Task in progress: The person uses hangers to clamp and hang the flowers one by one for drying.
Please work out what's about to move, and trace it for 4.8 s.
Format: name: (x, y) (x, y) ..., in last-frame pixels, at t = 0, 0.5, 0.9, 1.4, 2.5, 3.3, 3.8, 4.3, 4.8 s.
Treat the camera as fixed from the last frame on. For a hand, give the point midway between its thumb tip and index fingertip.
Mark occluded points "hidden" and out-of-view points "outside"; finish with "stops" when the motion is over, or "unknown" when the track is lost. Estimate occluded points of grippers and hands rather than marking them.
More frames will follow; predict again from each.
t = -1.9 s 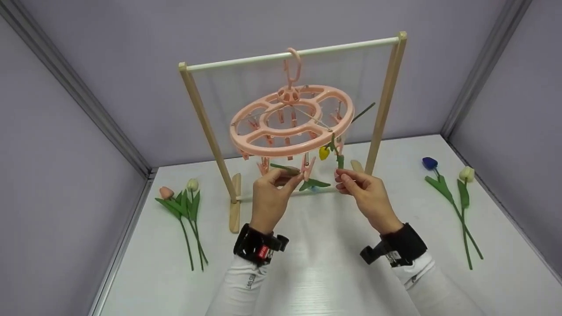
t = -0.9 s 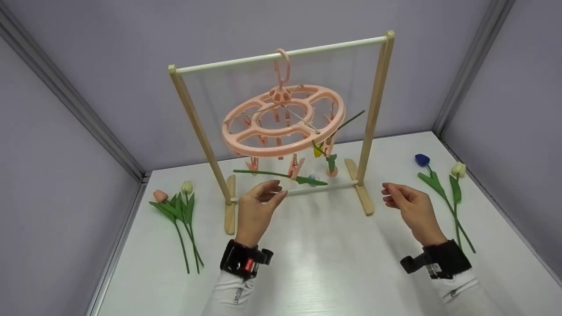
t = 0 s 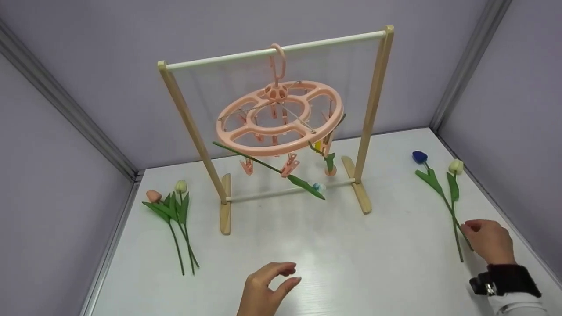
white tulip: (453, 206) (452, 204) (448, 201) (456, 197) (423, 192) (363, 232) (323, 250) (316, 254) (309, 241)
left hand: (299, 268) (301, 284) (301, 282) (300, 280) (296, 268) (301, 266) (313, 250) (325, 248) (319, 244)
right hand: (460, 223) (458, 234) (461, 238) (472, 224) (469, 217) (416, 246) (379, 251) (360, 245) (335, 241)

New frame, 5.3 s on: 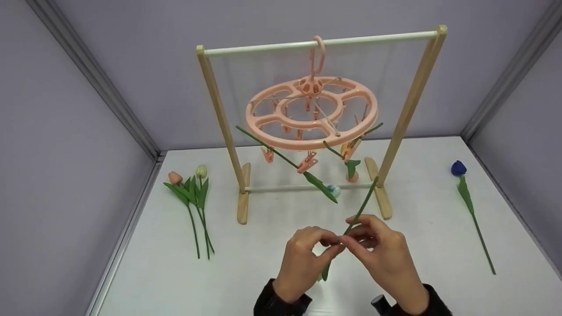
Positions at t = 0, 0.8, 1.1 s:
white tulip: (347, 232) (353, 209) (360, 206)
left hand: (341, 241) (263, 144) (276, 143)
right hand: (343, 233) (349, 209) (355, 208)

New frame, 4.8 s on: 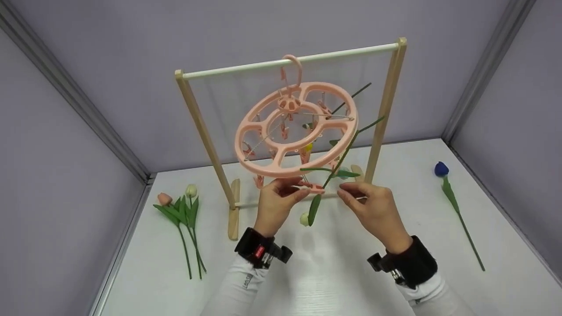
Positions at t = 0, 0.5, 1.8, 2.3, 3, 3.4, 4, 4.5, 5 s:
white tulip: (328, 181) (345, 181) (328, 191) (295, 203) stops
dark blue tulip: (459, 214) (459, 214) (459, 214) (459, 214) (459, 214) (459, 214) (459, 215) (464, 215) (467, 198)
left hand: (307, 183) (318, 178) (306, 181) (289, 201) (299, 260) (291, 262) (292, 263) (295, 264) (300, 261)
right hand: (338, 189) (367, 196) (460, 219) (468, 226) (470, 237) (474, 242) (471, 250) (484, 257) (499, 222)

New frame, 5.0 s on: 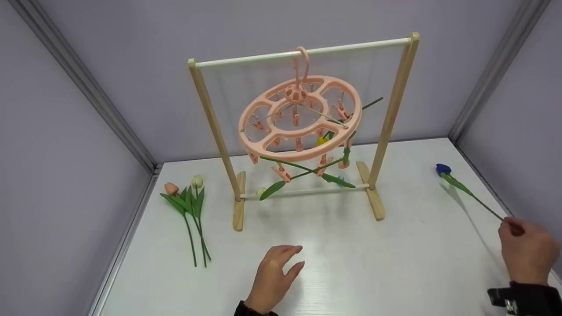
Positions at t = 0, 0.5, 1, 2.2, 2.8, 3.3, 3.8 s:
dark blue tulip: (473, 196) (460, 196) (424, 215) (349, 222) (341, 226) (356, 230) (366, 228)
left hand: (304, 253) (315, 249) (356, 242) (357, 219) (342, 217) (250, 163) (248, 141)
right hand: (504, 221) (516, 191) (471, 192) (370, 212) (341, 239) (354, 240) (363, 237)

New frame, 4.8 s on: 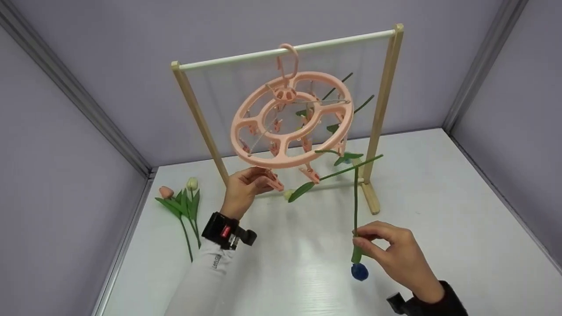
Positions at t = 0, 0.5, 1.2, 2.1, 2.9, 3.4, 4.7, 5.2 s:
dark blue tulip: (356, 227) (353, 227) (355, 203) (347, 185) (345, 185) (343, 185) (325, 184) (316, 181)
left hand: (272, 172) (298, 183) (330, 180) (323, 181) (324, 182) (324, 181) (310, 175) (301, 176)
right hand: (354, 236) (352, 234) (354, 208) (343, 190) (340, 194) (340, 190) (358, 199) (364, 205)

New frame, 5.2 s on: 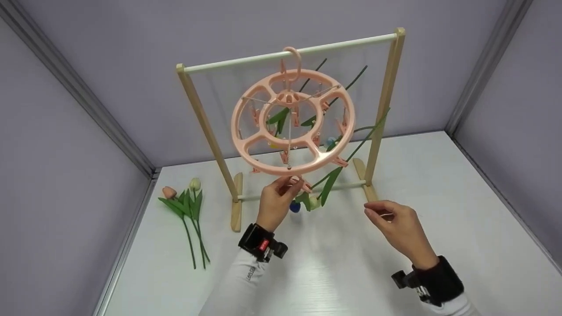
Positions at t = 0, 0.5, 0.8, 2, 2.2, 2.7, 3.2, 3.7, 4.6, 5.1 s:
pink tulip: (191, 220) (191, 220) (191, 220) (191, 220) (191, 221) (162, 209) (167, 209) (247, 237) (305, 229) (331, 226)
left hand: (303, 178) (255, 212) (226, 232) (207, 253) (202, 250) (156, 236) (140, 232) (210, 235) (283, 212) (251, 178)
right hand: (365, 206) (376, 223) (379, 232) (369, 243) (366, 243) (366, 245) (361, 245) (340, 246) (316, 235) (332, 229)

